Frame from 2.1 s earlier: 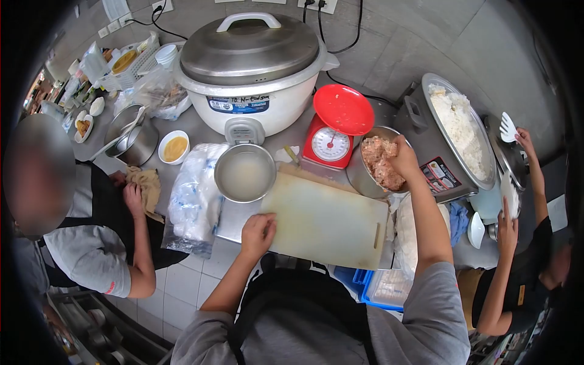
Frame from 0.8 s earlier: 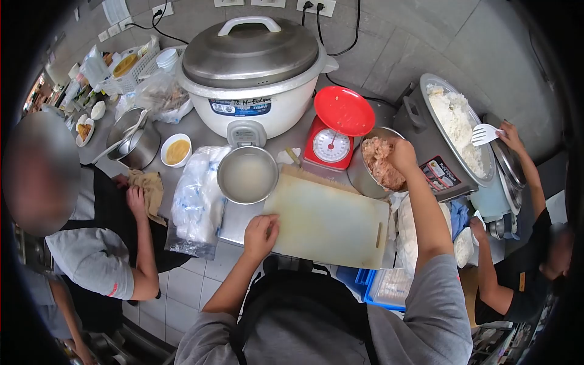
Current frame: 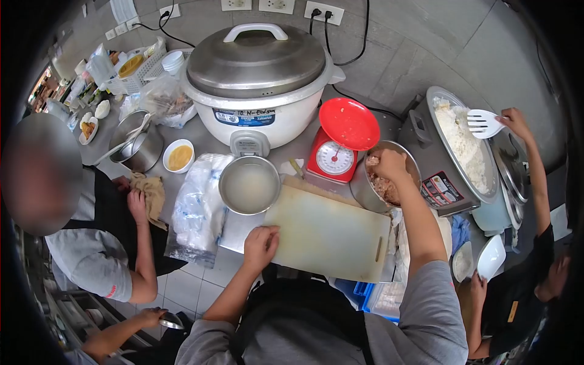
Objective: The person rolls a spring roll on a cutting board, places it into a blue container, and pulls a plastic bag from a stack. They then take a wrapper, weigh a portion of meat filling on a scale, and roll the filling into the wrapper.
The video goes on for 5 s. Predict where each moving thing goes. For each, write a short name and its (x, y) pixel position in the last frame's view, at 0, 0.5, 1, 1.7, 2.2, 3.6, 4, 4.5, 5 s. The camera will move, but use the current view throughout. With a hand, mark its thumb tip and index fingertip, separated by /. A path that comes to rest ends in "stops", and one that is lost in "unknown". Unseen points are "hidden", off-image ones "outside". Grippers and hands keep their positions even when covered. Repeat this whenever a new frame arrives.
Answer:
metal spoon: (376, 160) (388, 160) (391, 153) (395, 164) (397, 167) (401, 165) (399, 158) (397, 162) (385, 165)
right hand: (371, 169)/(375, 159) (384, 171)/(390, 157) (381, 163)/(388, 149) (392, 170)/(398, 159) (394, 173)/(400, 167) (398, 175)/(400, 160) (398, 161)/(401, 161) (394, 169)/(397, 164) (388, 171)/(386, 166)

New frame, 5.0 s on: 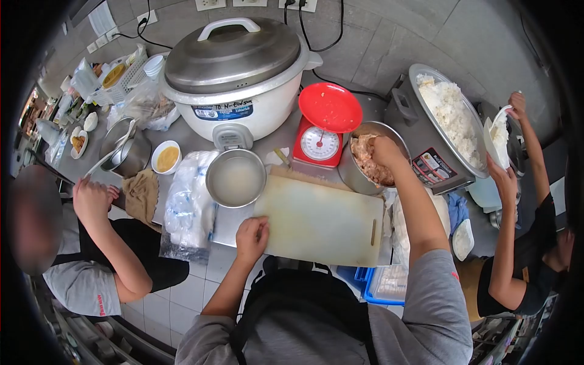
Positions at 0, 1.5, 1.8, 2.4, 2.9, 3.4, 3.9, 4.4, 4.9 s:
metal spoon: (372, 146) (388, 147) (385, 145) (369, 162) (381, 148) (381, 148) (384, 142) (372, 149) (383, 146)

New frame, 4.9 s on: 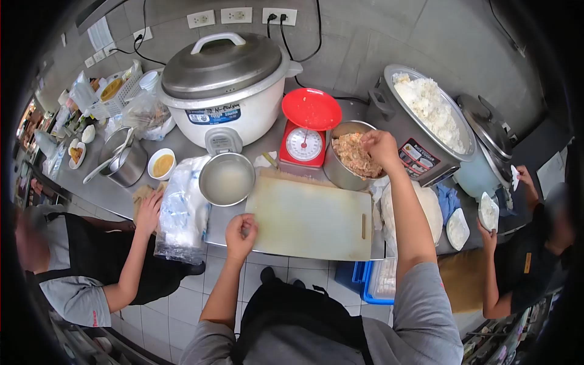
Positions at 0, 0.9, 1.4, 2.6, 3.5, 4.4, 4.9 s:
metal spoon: (364, 141) (367, 150) (378, 163) (366, 177) (366, 177) (366, 177) (351, 149)
round spring roll wrapper: (418, 212) (418, 212) (418, 212) (435, 201) (312, 226) (306, 216) (305, 215)
left hand: (255, 224)/(252, 218) (253, 225)/(253, 222) (253, 223)/(252, 222) (290, 236)/(290, 228) (280, 210)/(281, 196) (266, 228)/(262, 212) (266, 225)/(261, 213)
right hand: (361, 144)/(360, 144) (367, 154)/(366, 147) (388, 169)/(385, 167) (455, 197)/(452, 197) (355, 232)/(360, 226) (362, 197)/(362, 186) (347, 167)/(347, 147)

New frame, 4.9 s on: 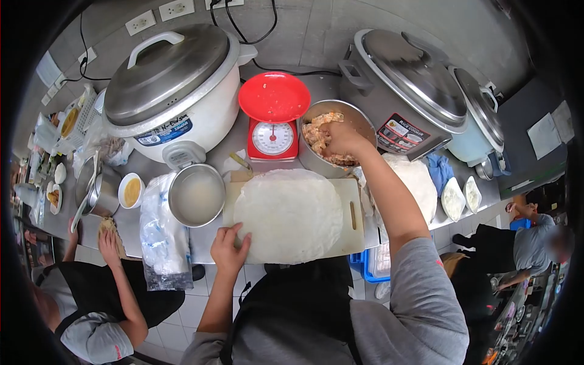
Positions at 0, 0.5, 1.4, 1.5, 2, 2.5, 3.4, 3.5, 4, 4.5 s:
metal spoon: (327, 133) (351, 139) (354, 123) (356, 115) (349, 105) (277, 86) (277, 78) (275, 74) (266, 95) (290, 212)
portion of meat filling: hidden hidden (349, 125) (351, 116) (343, 107) (272, 88) (270, 94) (270, 94) (262, 97) (288, 215)
left hand: (248, 236)/(240, 225) (248, 235)/(240, 225) (247, 236)/(239, 227) (248, 236)/(239, 227) (247, 237)/(238, 227) (247, 237)/(239, 228) (246, 237)/(239, 228) (245, 237)/(238, 229) (238, 237)/(236, 227) (274, 238)/(262, 213)
right hand: (325, 156)/(322, 132) (348, 149)/(345, 132) (353, 135)/(353, 124) (352, 130)/(352, 119) (348, 121)/(346, 111) (279, 100)/(272, 84) (272, 77)/(277, 74) (272, 73)/(277, 72) (263, 104)/(263, 90) (296, 214)/(282, 200)

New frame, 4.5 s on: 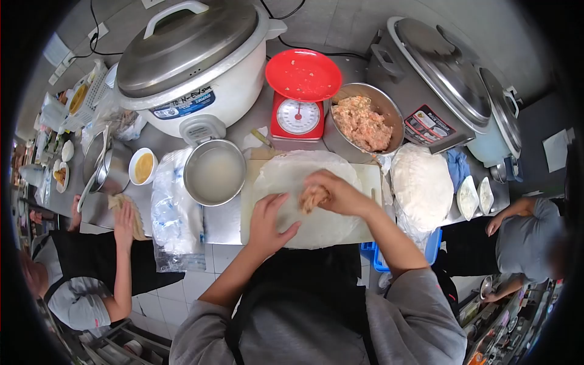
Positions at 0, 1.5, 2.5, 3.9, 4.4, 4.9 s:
metal spoon: (313, 194) (383, 137) (372, 152) stops
left hand: (295, 222)/(286, 195) (303, 233)/(296, 187) (311, 209)/(316, 199) (287, 213)/(296, 198) (318, 218)/(320, 197) (336, 210)/(340, 197)
right hand: (320, 198)/(307, 183) (384, 137)/(384, 135) (333, 211)/(330, 206) (322, 215)/(321, 205) (334, 206)/(334, 202) (348, 209)/(351, 198)

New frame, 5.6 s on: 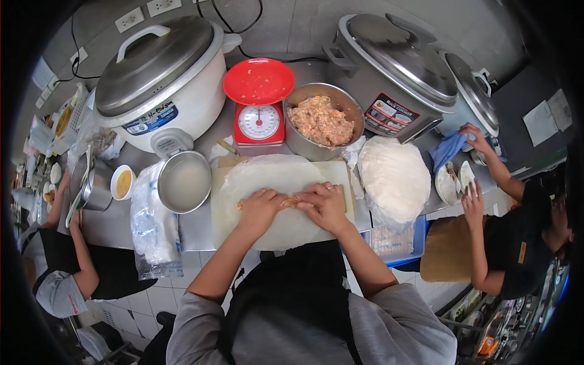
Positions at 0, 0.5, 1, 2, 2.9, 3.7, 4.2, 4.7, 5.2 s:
portion of meat filling: (286, 202) (273, 204) (256, 207) (268, 204) (275, 204) (277, 205) (273, 205) (281, 203) (278, 205)
left hand: (282, 210)/(285, 197) (251, 217)/(253, 199) (235, 217)/(236, 204) (263, 215)/(263, 204) (309, 210)/(314, 199) (249, 214)/(252, 199) (258, 214)/(260, 205) (279, 211)/(280, 202) (308, 210)/(310, 198)
right hand: (301, 209)/(302, 196) (305, 208)/(302, 199) (270, 214)/(265, 205) (283, 208)/(282, 204) (320, 208)/(320, 196) (320, 210)/(319, 196) (285, 211)/(283, 205) (302, 207)/(301, 202) (316, 209)/(316, 197)

